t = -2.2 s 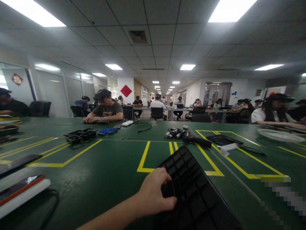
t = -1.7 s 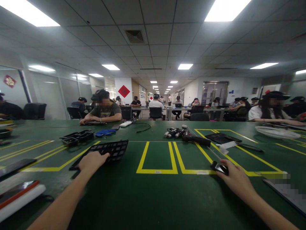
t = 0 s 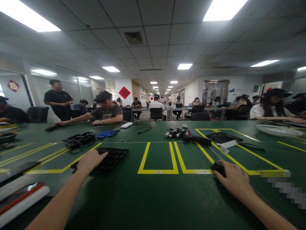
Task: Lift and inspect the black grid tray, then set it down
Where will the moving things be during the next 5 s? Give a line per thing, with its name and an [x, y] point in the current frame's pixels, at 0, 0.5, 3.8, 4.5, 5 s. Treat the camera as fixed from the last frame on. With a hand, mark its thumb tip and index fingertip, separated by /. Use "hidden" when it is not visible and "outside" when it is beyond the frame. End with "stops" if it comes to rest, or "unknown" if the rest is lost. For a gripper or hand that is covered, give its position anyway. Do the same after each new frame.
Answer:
black grid tray: [104, 160] hidden [194, 192] [195, 191] [112, 153]

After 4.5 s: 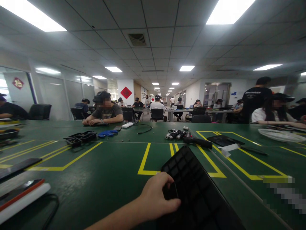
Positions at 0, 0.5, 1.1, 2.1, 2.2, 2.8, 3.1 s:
black grid tray: [196, 193] [113, 152] [108, 156] [108, 156] [109, 156] [116, 153] [160, 158]
small black handheld device: hidden [219, 173] [218, 174] [218, 173] [218, 173] [217, 171] [200, 179]
left hand: [176, 200]/[172, 185] [115, 152]/[109, 157] [138, 163]/[146, 159] [109, 141]/[107, 147] [111, 146]/[105, 152] [118, 153]/[112, 158] [158, 156]/[156, 157]

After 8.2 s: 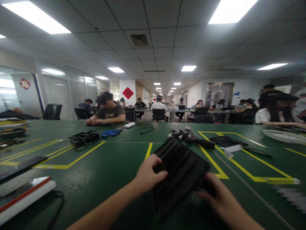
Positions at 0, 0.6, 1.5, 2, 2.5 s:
black grid tray: [179, 174] [102, 159] [102, 158] [104, 158] [124, 152]
small black handheld device: hidden [225, 174] [225, 174] [225, 174] [220, 171]
left hand: [162, 173]/[159, 166] [109, 156]/[100, 161] [140, 161]/[139, 164] [107, 158]/[100, 161] [123, 153]/[118, 156]

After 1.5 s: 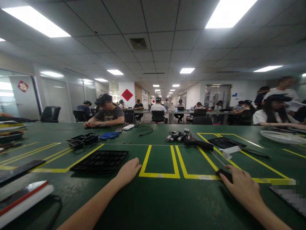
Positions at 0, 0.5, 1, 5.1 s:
black grid tray: [101, 161] [103, 161] [124, 154] [196, 194]
small black handheld device: [224, 175] [224, 175] [219, 172] hidden
left hand: [140, 163]/[139, 166] [106, 160]/[99, 164] [122, 156]/[118, 159] [181, 211]/[179, 194]
right hand: [224, 173]/[226, 168] [222, 174]/[225, 168] [217, 174]/[216, 167] unknown

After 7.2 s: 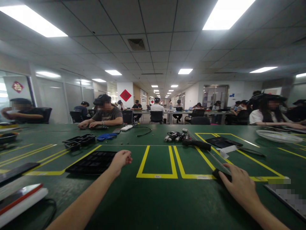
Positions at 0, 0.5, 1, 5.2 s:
black grid tray: [95, 162] [99, 162] [137, 150] [194, 196]
small black handheld device: [221, 175] [220, 175] [206, 177] hidden
left hand: [130, 154]/[129, 156] [102, 163]/[94, 165] [133, 154]/[130, 156] [178, 219]/[176, 196]
right hand: [221, 171]/[223, 166] [219, 176]/[220, 170] [207, 182]/[205, 172] unknown

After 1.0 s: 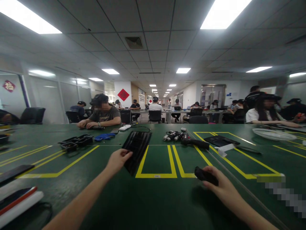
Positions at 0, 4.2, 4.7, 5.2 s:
black grid tray: [136, 150] [194, 196] [129, 177] [86, 165]
small black handheld device: [206, 176] hidden [220, 170] [220, 176]
left hand: [132, 155]/[129, 156] [178, 219]/[176, 196] unknown

